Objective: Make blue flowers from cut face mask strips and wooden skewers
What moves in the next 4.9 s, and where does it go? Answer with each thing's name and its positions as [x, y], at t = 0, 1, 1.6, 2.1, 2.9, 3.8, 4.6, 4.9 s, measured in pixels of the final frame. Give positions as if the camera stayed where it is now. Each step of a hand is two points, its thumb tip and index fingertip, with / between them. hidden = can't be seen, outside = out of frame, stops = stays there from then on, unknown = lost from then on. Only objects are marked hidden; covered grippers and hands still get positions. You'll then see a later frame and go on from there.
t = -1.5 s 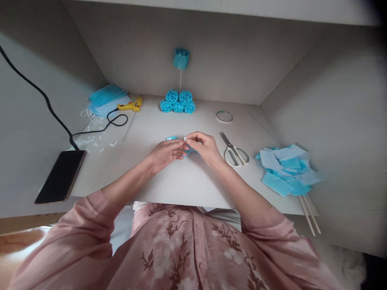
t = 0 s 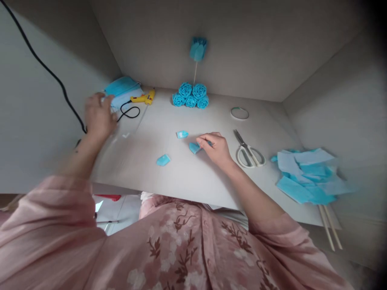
folded blue mask petal: [163, 160] [197, 130] [197, 135] [198, 132] [198, 135] [197, 138] stops
left hand: [127, 112]/[122, 111] [196, 133]/[193, 134] [196, 138]/[192, 138] [195, 138]/[189, 142] [194, 140]/[194, 140] [191, 142]/[192, 144] stops
right hand: [198, 138]/[195, 144] [199, 135]/[195, 135] [199, 137]/[199, 130] [199, 137]/[199, 127] [199, 141]/[199, 126] [198, 141]/[194, 129] stops

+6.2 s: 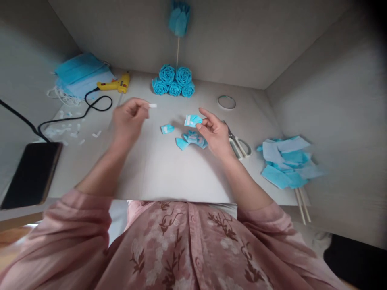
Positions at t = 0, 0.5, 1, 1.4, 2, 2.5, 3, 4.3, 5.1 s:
folded blue mask petal: [193, 121] [193, 121] [192, 122] [187, 129] [186, 122] [186, 124] [187, 125] stops
white tape backing strip: [152, 106] [81, 115] hidden hidden hidden hidden hidden hidden hidden
left hand: [146, 107]/[149, 112] [77, 114]/[68, 125] [81, 108]/[72, 84] [180, 126]/[182, 126] [184, 128]/[177, 133] [185, 132]/[180, 135] [179, 126]/[175, 129] [180, 137]/[181, 140] [177, 133]/[179, 137]
right hand: [195, 124]/[197, 109] [195, 126]/[194, 115] [194, 127]/[193, 117] [189, 133]/[189, 117] [188, 129]/[187, 130] [189, 128]/[189, 135] [189, 132]/[191, 137] [186, 137]/[186, 142] [188, 133]/[189, 138]

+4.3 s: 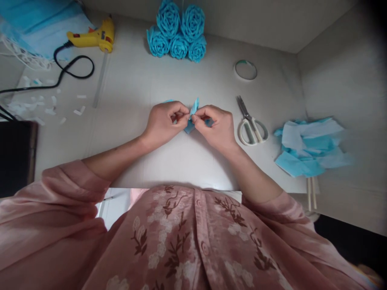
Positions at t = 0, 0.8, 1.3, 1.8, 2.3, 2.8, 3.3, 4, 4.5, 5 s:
folded blue mask petal: [194, 108] [195, 104] [207, 90] [199, 96] [196, 99] [187, 96] [193, 112] [176, 148] stops
folded blue mask petal: [170, 101] [170, 101] [170, 101] [170, 101] [170, 101] [170, 101] [171, 104] [171, 107] [181, 94] [192, 104]
white tape backing strip: hidden [189, 111] [91, 64] hidden hidden hidden hidden hidden hidden hidden
left hand: [186, 116]/[186, 120] [182, 111]/[185, 116] [94, 72]/[102, 69] unknown
right hand: [193, 117]/[194, 123] [197, 112]/[197, 118] [207, 101]/[208, 107] [200, 105]/[200, 113] [201, 105]/[196, 109] [200, 107]/[196, 103] [203, 103]/[197, 100] [180, 139]/[177, 143] [195, 109]/[189, 107] [190, 112]/[192, 119]

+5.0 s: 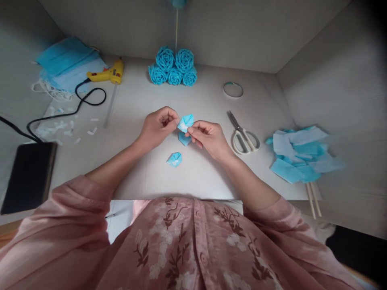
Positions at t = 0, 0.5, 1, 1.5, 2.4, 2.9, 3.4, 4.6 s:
left hand: [177, 120]/[175, 122] [183, 129]/[182, 131] [183, 130]/[182, 131] [180, 133]/[180, 136] [180, 125]/[180, 131] [183, 126]/[178, 128] [183, 131]/[179, 132] [180, 125]/[177, 129]

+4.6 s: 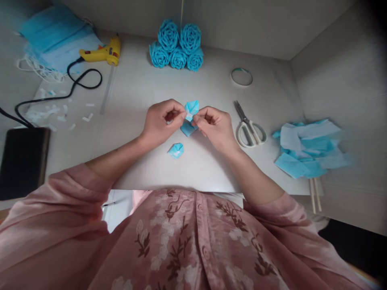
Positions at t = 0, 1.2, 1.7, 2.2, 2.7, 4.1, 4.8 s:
left hand: [184, 113]/[181, 118] [188, 120]/[184, 125] [185, 119]/[184, 125] [180, 103]/[181, 109] [181, 112]/[180, 115] [187, 119]/[185, 121] [187, 119]/[185, 122]
right hand: [192, 116]/[194, 122] [191, 121]/[194, 126] [191, 121]/[194, 126] [191, 116]/[195, 123] [198, 110]/[196, 112] [188, 119]/[190, 124] [189, 120]/[192, 126]

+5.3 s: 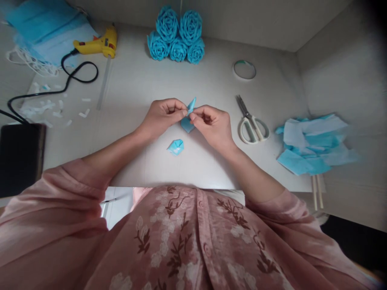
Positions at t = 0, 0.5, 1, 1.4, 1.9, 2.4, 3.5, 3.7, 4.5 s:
folded blue mask petal: [191, 106] [191, 105] [191, 107] [190, 105] [193, 105] [190, 104] [189, 108] [191, 118] [196, 113]
left hand: [187, 112]/[184, 116] [190, 111]/[184, 116] [189, 113]/[186, 116] [189, 112]/[183, 116] [186, 110]/[182, 113] [188, 112]/[184, 115] [186, 109]/[179, 112] [188, 117]/[183, 118] [189, 120]/[188, 123]
right hand: [189, 115]/[190, 120] [191, 115]/[189, 120] [191, 116]/[191, 121] [192, 114]/[189, 119] [191, 109]/[193, 117] [189, 113]/[191, 116] [205, 98]/[203, 95] [196, 105]/[194, 101] [196, 105]/[194, 99]

